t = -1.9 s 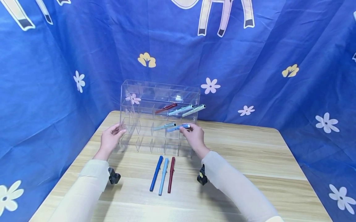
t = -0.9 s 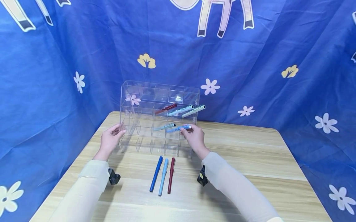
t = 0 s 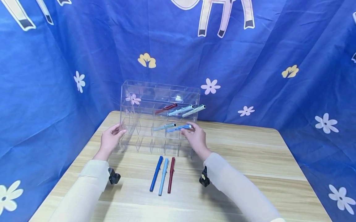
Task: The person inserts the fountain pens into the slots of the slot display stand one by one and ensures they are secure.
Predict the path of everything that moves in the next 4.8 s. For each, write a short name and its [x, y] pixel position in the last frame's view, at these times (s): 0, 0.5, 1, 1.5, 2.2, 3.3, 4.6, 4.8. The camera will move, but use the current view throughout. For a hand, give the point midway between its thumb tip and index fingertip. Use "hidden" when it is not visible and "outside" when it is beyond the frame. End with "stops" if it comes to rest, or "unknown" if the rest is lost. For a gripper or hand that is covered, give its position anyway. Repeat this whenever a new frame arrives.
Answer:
right hand: [174, 126] [178, 128] [179, 136] [175, 146] [169, 158] [163, 165] stops

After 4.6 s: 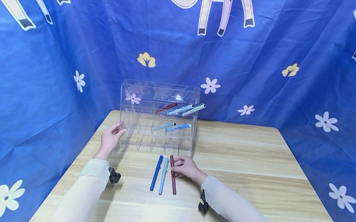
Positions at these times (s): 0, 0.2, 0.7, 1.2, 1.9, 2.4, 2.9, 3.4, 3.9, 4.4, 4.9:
dark red fountain pen: [173, 175] [174, 173] [175, 168] [176, 165] [180, 157] [185, 148] [192, 140] [200, 135] [205, 129] [202, 127] [196, 127]
right hand: [162, 166] [163, 164] [166, 160] [169, 158] [176, 152] [183, 146] [191, 140] [199, 135] [203, 129] [199, 127] [193, 125]

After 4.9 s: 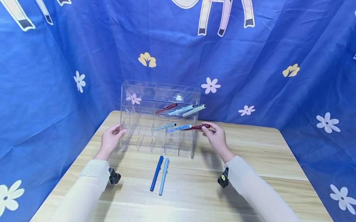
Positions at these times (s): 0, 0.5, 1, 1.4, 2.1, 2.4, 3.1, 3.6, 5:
right hand: [193, 126] [189, 125] [188, 126] [187, 126] [187, 126] [191, 128] [191, 142] [182, 152] [160, 162]

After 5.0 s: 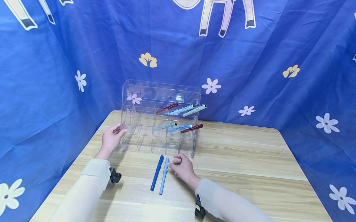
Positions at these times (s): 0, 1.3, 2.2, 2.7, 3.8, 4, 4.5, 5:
light blue fountain pen: [164, 176] [164, 176] [164, 176] [164, 173] [165, 161] [165, 158] [165, 153] [169, 145]
right hand: [161, 161] [155, 167] [153, 166] [155, 162] [160, 153] [160, 152] [162, 149] [167, 144]

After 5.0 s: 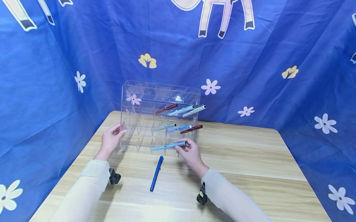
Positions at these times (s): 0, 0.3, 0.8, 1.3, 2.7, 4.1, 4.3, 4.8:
light blue fountain pen: [169, 146] [174, 142] [181, 140] [181, 142] [177, 144] stops
right hand: [167, 145] [171, 142] [177, 140] [175, 142] [171, 142] [171, 144] [172, 142] [174, 139]

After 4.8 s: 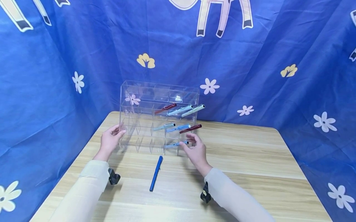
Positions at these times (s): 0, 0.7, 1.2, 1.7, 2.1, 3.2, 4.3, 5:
right hand: [173, 139] [170, 140] [162, 148] [158, 154] [156, 157] [151, 161] [147, 165] [142, 164]

